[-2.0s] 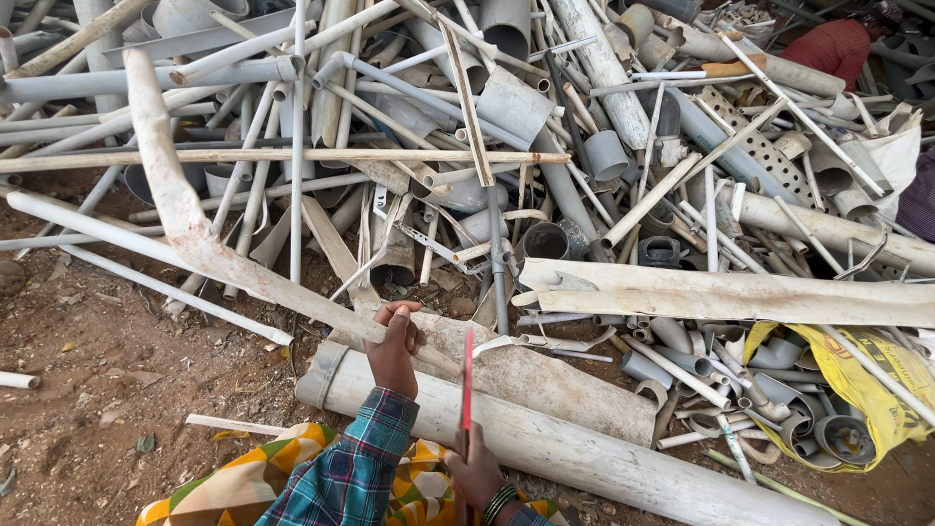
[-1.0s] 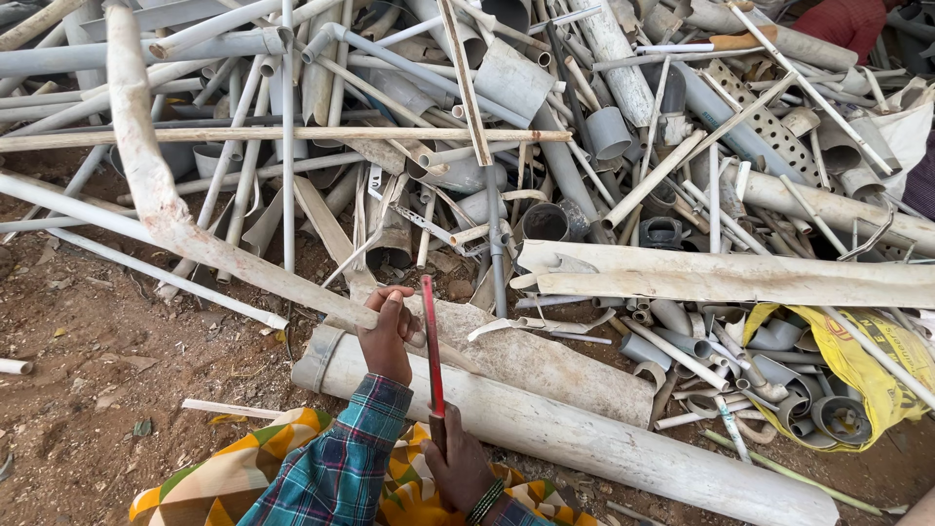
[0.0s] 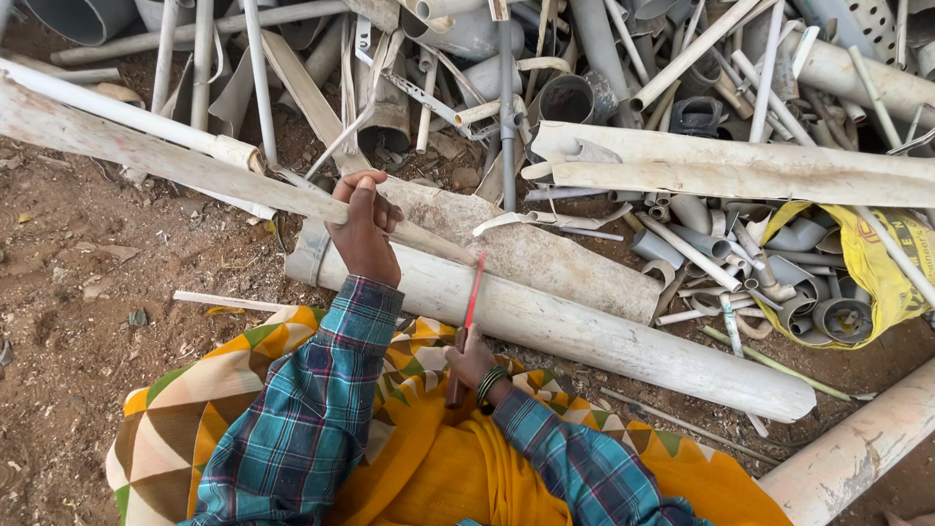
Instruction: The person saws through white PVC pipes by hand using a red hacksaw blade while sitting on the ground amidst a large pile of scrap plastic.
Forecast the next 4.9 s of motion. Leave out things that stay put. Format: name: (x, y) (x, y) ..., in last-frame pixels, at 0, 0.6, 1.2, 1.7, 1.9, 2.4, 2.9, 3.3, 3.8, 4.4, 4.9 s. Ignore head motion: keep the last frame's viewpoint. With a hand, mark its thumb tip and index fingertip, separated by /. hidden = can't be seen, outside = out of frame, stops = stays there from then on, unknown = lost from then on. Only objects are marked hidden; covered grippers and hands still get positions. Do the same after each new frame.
red hacksaw blade with handle: (467, 321) (438, 278) (467, 314) (449, 305) (455, 310) (456, 316) (473, 324) (482, 327) (488, 286) (464, 238) (468, 236)
long bent white PVC strip: (161, 158) (158, 152) (169, 168) (163, 176) (151, 178) (134, 177) (157, 177) (165, 178) (244, 227) (269, 225) (224, 233)
left hand: (368, 183)/(380, 181) (387, 177)/(394, 171) (368, 175)/(375, 172) (370, 186)/(376, 183) (370, 188)/(375, 185) (366, 201)/(373, 196) (379, 209)/(388, 203) (385, 209)/(394, 204) (354, 203)/(365, 201) (418, 210)/(440, 226) (379, 202)/(410, 205)
right hand: (445, 342)/(465, 318) (428, 349)/(444, 320) (444, 340)/(458, 317) (434, 349)/(448, 323) (439, 353)/(458, 325) (436, 354)/(450, 328) (452, 351)/(464, 329) (462, 347)/(474, 326) (471, 325)/(480, 301) (458, 311)/(472, 288) (465, 288)/(469, 276)

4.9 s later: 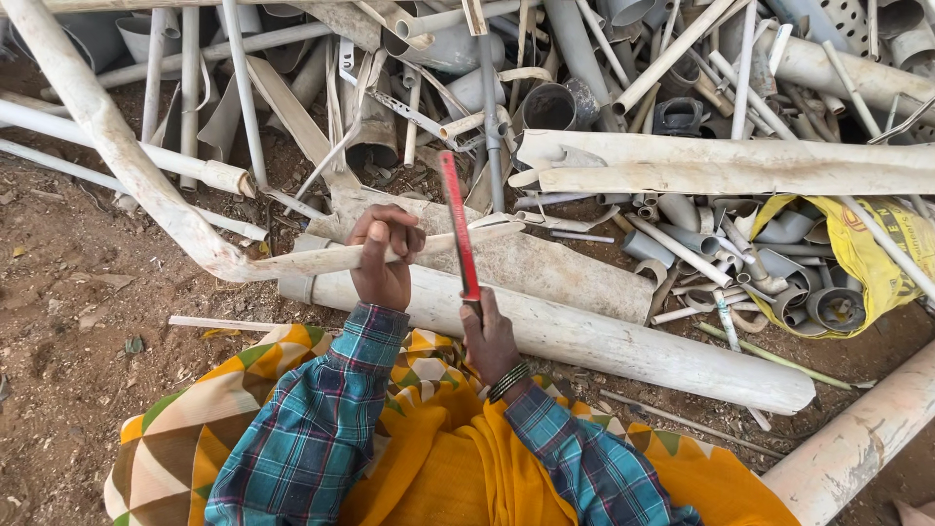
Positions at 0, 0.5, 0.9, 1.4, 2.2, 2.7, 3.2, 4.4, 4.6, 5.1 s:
red hacksaw blade with handle: (465, 248) (498, 246) (492, 243) (662, 254) outside outside (786, 160) (731, 256) (675, 240) (665, 245)
long bent white PVC strip: (226, 263) (231, 244) (233, 238) (465, 144) outside hidden hidden hidden hidden hidden
wide flattened cream PVC pipe: (730, 165) (730, 165) (730, 165) (730, 165) (730, 165) (730, 165) (730, 165) (730, 165) (730, 165) (751, 112)
left hand: (375, 223)/(406, 223) (384, 231)/(420, 233) (392, 229)/(424, 231) (574, 254)/(589, 255) outside (756, 274)/(879, 221) (529, 370)/(533, 342) (502, 331)/(512, 313) (485, 329)/(486, 311) (478, 330)/(469, 310)
right hand: (465, 300)/(469, 288) (489, 291)/(486, 290) (485, 290)/(482, 288) (590, 357)/(625, 280) outside outside (733, 192)/(742, 188) (705, 279)/(716, 283) (666, 262)/(677, 259) (643, 196)/(646, 187)

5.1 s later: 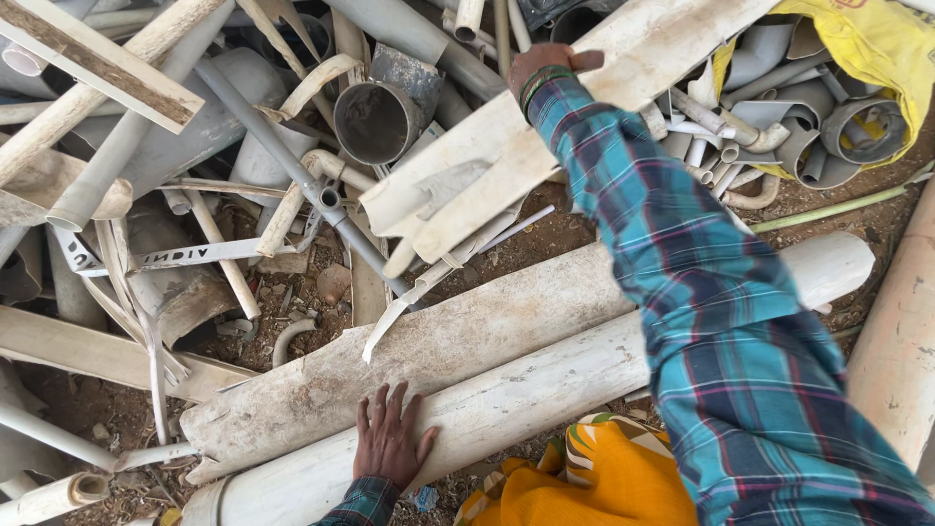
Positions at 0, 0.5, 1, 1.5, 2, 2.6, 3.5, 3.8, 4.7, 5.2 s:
red hacksaw blade with handle: (603, 168) (594, 188) (555, 201) (558, 143) (561, 93) (520, 98) (400, 244) (432, 219) (491, 313) (541, 392)
wide flattened cream PVC pipe: (584, 80) (596, 110) (550, 91) hidden hidden hidden hidden hidden hidden hidden
tapered lavender-grey PVC pipe: hidden hidden (458, 184) (458, 184) (458, 184) (458, 184) (488, 187) (502, 180) (289, 405) outside
short thin white plastic strip: (431, 278) (431, 278) (431, 278) (431, 278) (431, 278) (431, 278) (415, 299) (525, 306) stops
left hand: (435, 426)/(414, 396) (420, 436)/(407, 391) (423, 423)/(410, 375) (422, 425)/(405, 381) (412, 433)/(399, 387) (407, 452)/(396, 405) (408, 424)/(396, 388) (411, 420)/(400, 385) outside outside
right hand: (538, 96)/(536, 78) (628, 230)/(629, 232) (549, 195)/(545, 198) (554, 43)/(551, 45) (552, 130)/(569, 116) (521, 120)/(536, 106) (451, 246)/(442, 239) (481, 223)/(479, 212) unknown

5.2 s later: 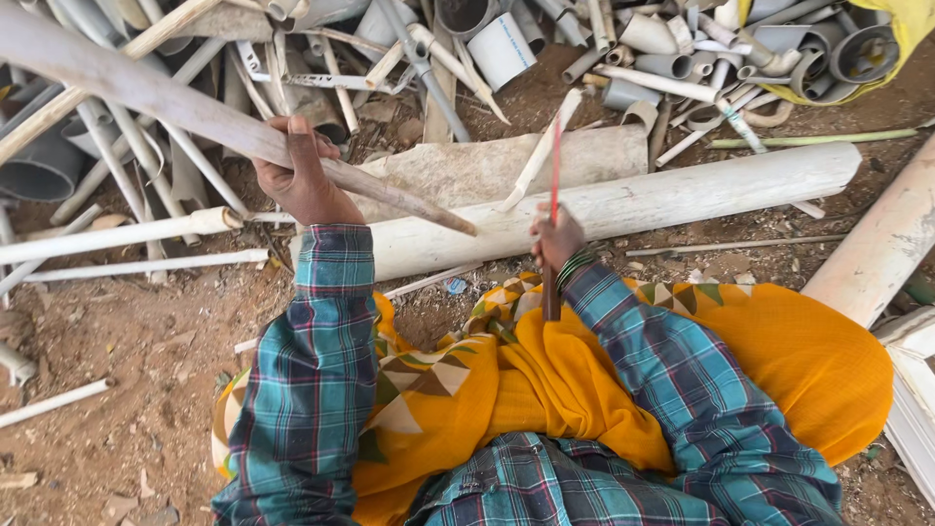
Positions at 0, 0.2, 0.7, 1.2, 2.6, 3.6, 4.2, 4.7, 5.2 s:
red hacksaw blade with handle: (554, 212) (460, 216) (445, 229) (468, 244) (488, 242) (412, 211) (468, 223) (487, 249) (455, 231)
tapered lavender-grey PVC pipe: (219, 124) (230, 181) (249, 195) (238, 201) (247, 208) (263, 193) (266, 199) (258, 202) (274, 208)
left hand: (303, 123)/(299, 126) (303, 156)/(304, 158) (299, 172)/(305, 173) (280, 175)/(289, 175) (286, 177)/(294, 178) (305, 182)/(319, 181) (297, 183)/(311, 182) (281, 176)/(292, 177) (273, 172)/(284, 176)
right hand: (534, 213)/(533, 203) (473, 255)/(465, 242) (461, 259)/(456, 263) (463, 255)/(455, 265) (473, 259)/(477, 260) (429, 271)/(431, 267) (462, 256)/(465, 252) (465, 258)/(466, 257) (447, 266)/(445, 263)

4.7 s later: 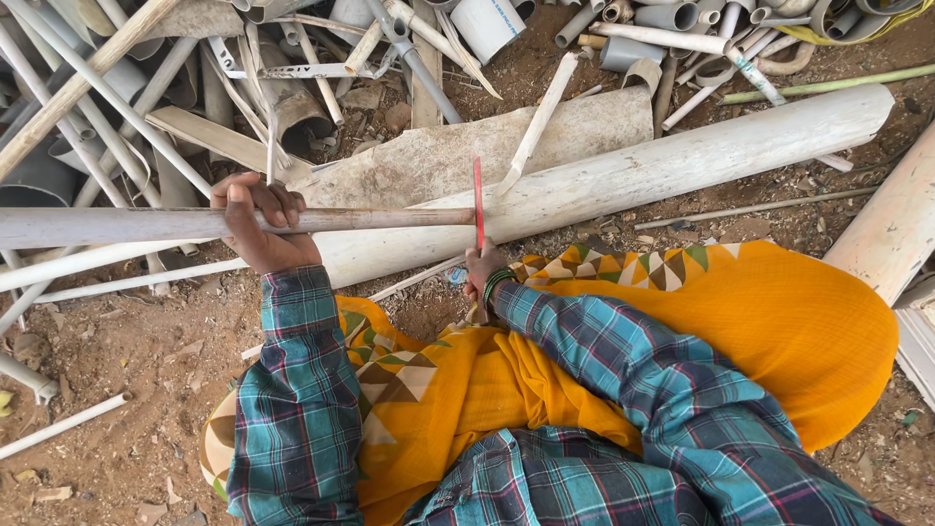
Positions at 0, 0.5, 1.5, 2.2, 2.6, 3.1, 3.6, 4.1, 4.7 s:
red hacksaw blade with handle: (479, 234) (443, 219) (376, 239) (439, 230) (460, 242) (422, 225) (406, 209) (452, 197) (459, 203)
tapered lavender-grey PVC pipe: (205, 224) (225, 228) (218, 223) (178, 228) (181, 226) (190, 220) (172, 219) (181, 208) (185, 214)
left hand: (238, 188)/(252, 187) (231, 184)/(245, 186) (243, 184)/(251, 187) (230, 183)/(240, 188) (232, 186)/(237, 191) (265, 175)/(272, 176) (275, 186)/(293, 180) (279, 185)/(301, 178) (268, 189)/(293, 180)
right hand: (457, 245)/(458, 244) (438, 256)/(437, 253) (418, 272)/(419, 260) (430, 259)/(431, 255) (441, 255)/(445, 250) (427, 259)/(427, 248) (417, 253)/(417, 239) (448, 226)/(450, 221) (454, 216)/(456, 230)

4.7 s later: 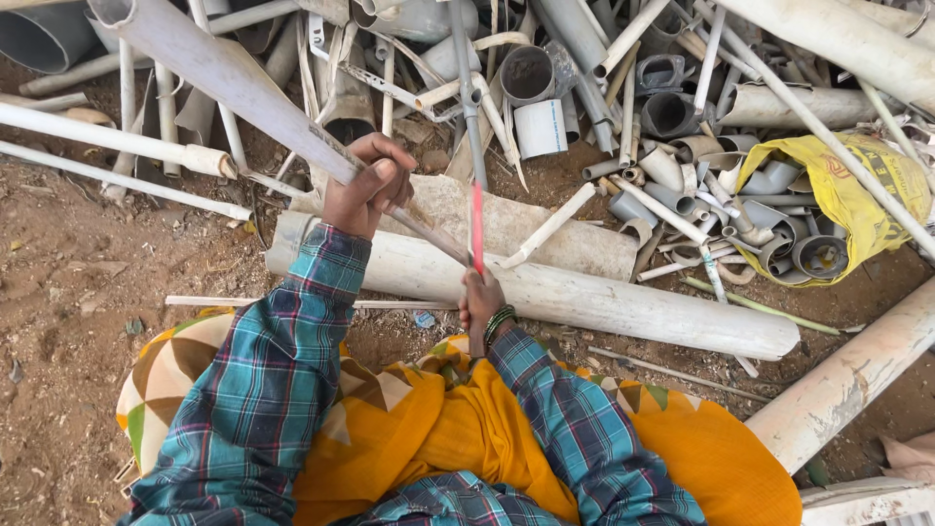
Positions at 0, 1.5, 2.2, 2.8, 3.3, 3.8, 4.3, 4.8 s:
red hacksaw blade with handle: (478, 256) (470, 245) (443, 225) (469, 263) (465, 297) (475, 296) (466, 293) (454, 285)
tapered lavender-grey PVC pipe: (299, 134) (292, 144) (254, 162) (254, 187) (273, 205) (282, 207) (255, 197) (247, 194)
left hand: (388, 158)/(403, 162) (385, 173)/(399, 176) (346, 160)/(356, 165) (331, 170)/(338, 177) (329, 178)/(339, 186) (334, 187)/(343, 197) (313, 175)/(324, 187) (320, 174)/(328, 186)
right hand: (468, 264)/(462, 277) (464, 264)/(460, 274) (448, 268)/(444, 273) (461, 276)/(455, 284) (452, 295)/(450, 300) (461, 295)/(466, 294) (451, 298)/(455, 295) (442, 294)/(443, 293)

